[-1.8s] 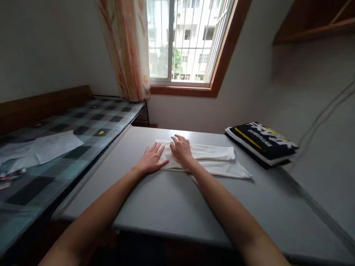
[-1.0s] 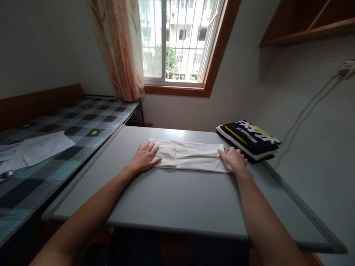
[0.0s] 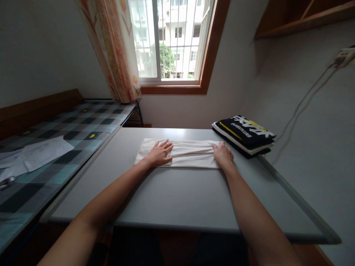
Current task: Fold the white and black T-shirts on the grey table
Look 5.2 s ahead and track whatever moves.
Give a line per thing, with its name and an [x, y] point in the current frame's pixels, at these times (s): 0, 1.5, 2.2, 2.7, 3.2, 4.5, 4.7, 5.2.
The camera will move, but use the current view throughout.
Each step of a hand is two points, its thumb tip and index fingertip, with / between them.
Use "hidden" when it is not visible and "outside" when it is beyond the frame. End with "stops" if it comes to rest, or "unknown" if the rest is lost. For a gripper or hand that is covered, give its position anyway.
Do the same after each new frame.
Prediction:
white T-shirt: [181, 154] [168, 152] [168, 153] [168, 153] [168, 152] [167, 152] [166, 152] [164, 152]
left hand: [172, 157]/[175, 146] [176, 157]/[178, 158] [160, 151]/[160, 147] [138, 165]/[149, 158] [141, 162]/[147, 160] [153, 137]/[147, 141] [152, 136]/[148, 140] [123, 129]/[138, 132]
right hand: [214, 145]/[219, 146] [188, 161]/[188, 144] [178, 158]/[176, 151] [166, 143]/[170, 144] [165, 143]/[166, 137] unknown

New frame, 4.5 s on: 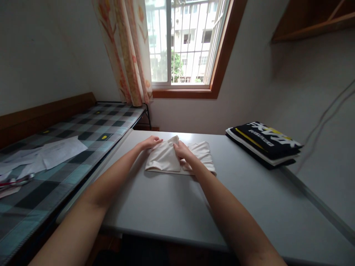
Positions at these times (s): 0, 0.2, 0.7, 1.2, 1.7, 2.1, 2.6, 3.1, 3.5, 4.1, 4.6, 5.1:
left hand: [164, 141]/[159, 145] [164, 140]/[160, 144] [136, 132]/[149, 136] [130, 135]/[144, 136] [156, 149]/[158, 145] [156, 150]/[159, 146] [163, 159]/[163, 151] [165, 172]/[177, 168] [166, 173]/[174, 172] [173, 170]/[176, 171] [182, 148]/[185, 145] [194, 141]/[190, 143]

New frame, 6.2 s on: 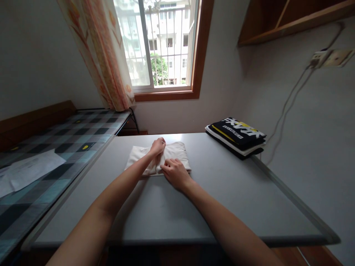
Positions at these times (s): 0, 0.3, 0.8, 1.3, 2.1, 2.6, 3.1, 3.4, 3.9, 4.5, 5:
left hand: [165, 144]/[166, 143] [166, 144]/[165, 143] [181, 152]/[183, 146] [182, 157]/[182, 146] [162, 165]/[164, 154] [146, 178]/[160, 166] [149, 176]/[157, 170] [152, 175]/[152, 173] [153, 171]/[153, 173] [156, 173]/[156, 175] [155, 170]/[157, 164]
right hand: [163, 170]/[163, 171] [161, 173]/[162, 175] [185, 166]/[180, 151] [186, 162]/[182, 160] [175, 158]/[177, 151] [170, 162]/[172, 155] [156, 150]/[157, 149] [155, 151]/[155, 150] [154, 150]/[157, 149] [158, 150]/[157, 149] [154, 154]/[152, 154]

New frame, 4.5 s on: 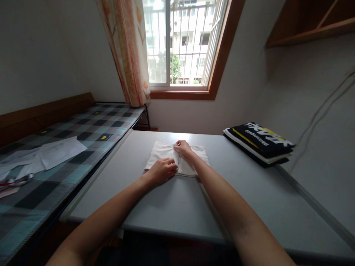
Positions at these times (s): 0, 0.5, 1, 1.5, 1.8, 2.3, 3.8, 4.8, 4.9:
left hand: [176, 170]/[175, 171] [175, 167]/[176, 161] [178, 173]/[180, 160] [175, 173]/[182, 161] [177, 174]/[182, 162] [175, 172]/[177, 155] [175, 173]/[183, 163] [156, 155]/[153, 145] [158, 157]/[156, 146]
right hand: [176, 148]/[175, 147] [172, 151]/[170, 151] [185, 174]/[183, 169] [182, 172]/[182, 173] [182, 173]/[182, 175] [193, 162]/[194, 153] [187, 166]/[187, 155] [204, 157]/[208, 152] [207, 157]/[212, 152]

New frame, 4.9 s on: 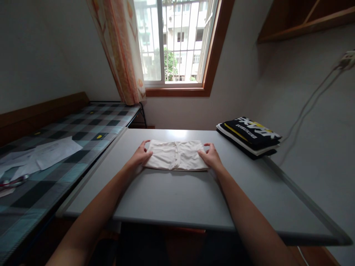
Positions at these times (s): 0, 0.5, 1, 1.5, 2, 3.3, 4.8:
white T-shirt: [176, 155] [176, 152] [166, 153] [162, 155] [162, 155] [165, 156] [178, 159]
left hand: [152, 153]/[150, 143] [173, 168]/[178, 161] [168, 167]/[170, 167] [157, 152]/[153, 142] [156, 153]/[156, 144] [164, 158]/[163, 147] [165, 168]/[168, 166]
right hand: [199, 151]/[204, 146] [184, 137]/[184, 129] [158, 141]/[159, 133] [164, 144]/[164, 141] [170, 157]/[171, 147] [167, 153]/[168, 146] [177, 161]/[175, 153]

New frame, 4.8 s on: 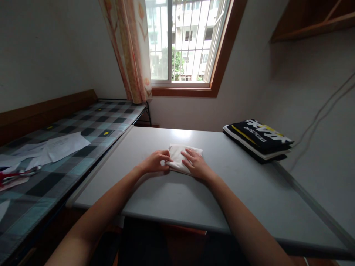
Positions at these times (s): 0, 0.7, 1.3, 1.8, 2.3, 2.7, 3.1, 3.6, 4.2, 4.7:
left hand: [170, 167]/[173, 165] [174, 163]/[177, 152] [174, 163]/[179, 154] [176, 170]/[182, 160] [170, 166]/[177, 165] [182, 163]/[187, 157] [176, 161]/[178, 152] [171, 158]/[168, 153] [171, 159]/[171, 152] [175, 157]/[175, 147]
right hand: [182, 161]/[181, 153] [181, 159]/[181, 150] [198, 150]/[197, 145] [202, 150]/[199, 147] [198, 151]/[195, 149] [183, 157]/[185, 149] [183, 158]/[185, 150] [199, 152]/[202, 152] [197, 149]/[200, 145] [200, 150]/[206, 145]

